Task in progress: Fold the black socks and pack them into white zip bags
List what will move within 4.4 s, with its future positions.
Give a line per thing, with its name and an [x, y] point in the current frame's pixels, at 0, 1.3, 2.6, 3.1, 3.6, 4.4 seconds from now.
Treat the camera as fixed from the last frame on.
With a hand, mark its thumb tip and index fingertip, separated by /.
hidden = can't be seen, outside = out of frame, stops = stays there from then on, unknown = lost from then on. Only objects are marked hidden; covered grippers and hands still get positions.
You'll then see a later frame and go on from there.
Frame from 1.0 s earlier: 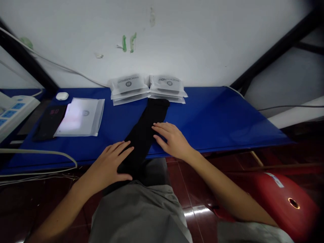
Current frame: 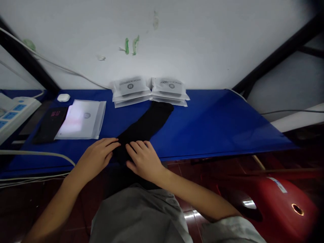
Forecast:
black sock: [140, 131] [150, 124] [154, 122] [148, 122] [147, 123] [149, 127]
left hand: [110, 150]/[121, 144] [135, 127]/[135, 119] [139, 132]/[143, 127] [142, 137]/[146, 129] [139, 146]/[144, 132] [139, 143]/[143, 138]
right hand: [126, 159]/[125, 146] [145, 136]/[146, 132] [143, 142]/[145, 129] [147, 146]/[146, 130] [151, 149]/[147, 130] [162, 143]/[153, 139]

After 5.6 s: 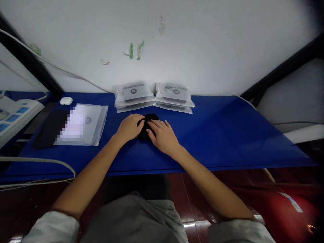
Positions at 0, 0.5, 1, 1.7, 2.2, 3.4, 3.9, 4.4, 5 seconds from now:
black sock: [147, 126] [148, 123] [150, 122] [154, 124] [155, 124] [157, 124] [154, 125] stops
left hand: [143, 121]/[146, 118] [142, 120]/[142, 119] [134, 117]/[138, 116] [132, 118]/[135, 117] [133, 118]/[135, 118] [130, 118]/[132, 117] [129, 118]/[130, 116] [115, 123]/[112, 117] [97, 127]/[98, 124]
right hand: [147, 130]/[146, 123] [149, 126]/[147, 118] [144, 120]/[144, 111] [142, 127]/[141, 116] [145, 126]/[143, 116] [149, 121]/[157, 110] [144, 129]/[146, 114] stops

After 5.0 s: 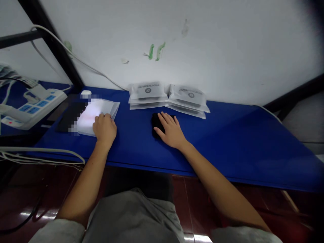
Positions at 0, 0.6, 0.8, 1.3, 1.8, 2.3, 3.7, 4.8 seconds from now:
black sock: [163, 127] [171, 135] [175, 137] [181, 136] [181, 136] [179, 137] [158, 152] [154, 136]
frosted white zip bag with logo: [97, 117] [129, 130] [138, 127] [144, 125] [141, 126] [142, 126] [143, 123] [143, 118]
left hand: [111, 120]/[112, 117] [131, 140]/[135, 140] [138, 135]/[142, 135] [141, 127]/[144, 127] [134, 128]/[137, 129] [132, 132]/[139, 128] [138, 129]/[137, 129] [138, 135]/[143, 129]
right hand: [155, 127]/[158, 114] [166, 138]/[163, 123] [169, 140]/[168, 124] [149, 138]/[148, 138] [145, 146]/[144, 144] [173, 139]/[173, 126] [167, 164]/[154, 158] [158, 138]/[149, 131]

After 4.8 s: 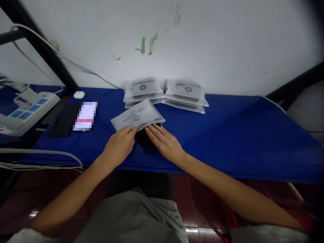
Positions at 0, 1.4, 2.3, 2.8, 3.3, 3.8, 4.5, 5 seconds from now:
black sock: [149, 135] [139, 127] [141, 131] [146, 121] [149, 118] [148, 122] hidden hidden
frosted white zip bag with logo: [138, 117] [137, 123] [141, 127] [144, 124] [146, 122] [147, 123] stops
left hand: [133, 136]/[139, 128] [121, 141]/[127, 137] [117, 139]/[125, 135] [116, 119]/[115, 114] [119, 118]/[118, 116] [122, 120]/[123, 116] [122, 120]/[125, 120] [121, 122]/[123, 123]
right hand: [154, 137]/[145, 130] [132, 143]/[130, 125] [165, 138]/[162, 135] [178, 117]/[178, 120] [157, 120]/[154, 104] [141, 116]/[142, 115] [127, 118]/[125, 119] [137, 118]/[136, 123]

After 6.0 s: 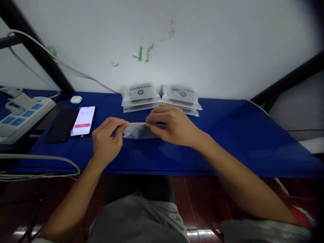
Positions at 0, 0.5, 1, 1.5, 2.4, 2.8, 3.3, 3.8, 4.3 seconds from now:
black sock: [147, 130] [147, 126] [148, 125] [146, 134] [147, 133] [157, 130] [180, 114] [186, 91] [185, 90]
frosted white zip bag with logo: [147, 130] [144, 127] [147, 125] [146, 133] [147, 132] [157, 129] [179, 113] [185, 89] [185, 89]
left hand: [124, 122]/[128, 126] [116, 119]/[120, 120] [118, 126]/[122, 125] [128, 137]/[122, 130] [126, 134]/[126, 136] [136, 130]/[137, 133] [155, 112]/[156, 114] [165, 89]/[165, 91] [167, 87]/[167, 90]
right hand: [151, 124]/[147, 127] [174, 118]/[170, 122] [176, 128]/[171, 127] [166, 137]/[167, 135] [168, 136]/[168, 141] [180, 134]/[179, 138] [204, 121]/[200, 125] [206, 97]/[202, 100] [204, 95]/[201, 97]

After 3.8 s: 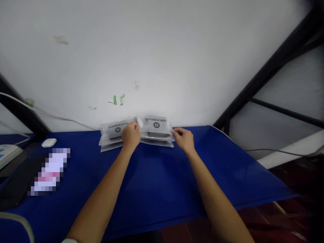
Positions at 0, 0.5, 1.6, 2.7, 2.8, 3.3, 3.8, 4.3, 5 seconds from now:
white zip bags with socks inside: [117, 132] [117, 132] [117, 132] [117, 132] [115, 133] [109, 161] [109, 165] [106, 163] [108, 159]
left hand: [138, 127]/[139, 128] [141, 123]/[142, 125] [135, 131]/[137, 128] [106, 145]/[107, 141] [106, 146]/[108, 142] [104, 175]/[109, 176] [110, 180]/[113, 180] [107, 178]/[111, 178] [114, 175]/[119, 171]
right hand: [172, 131]/[171, 134] [172, 128]/[171, 130] [166, 129]/[166, 124] [123, 141]/[122, 142] [123, 143]/[122, 144] [118, 175]/[117, 178] [130, 176]/[129, 179] [133, 173]/[130, 175] [133, 170]/[130, 171]

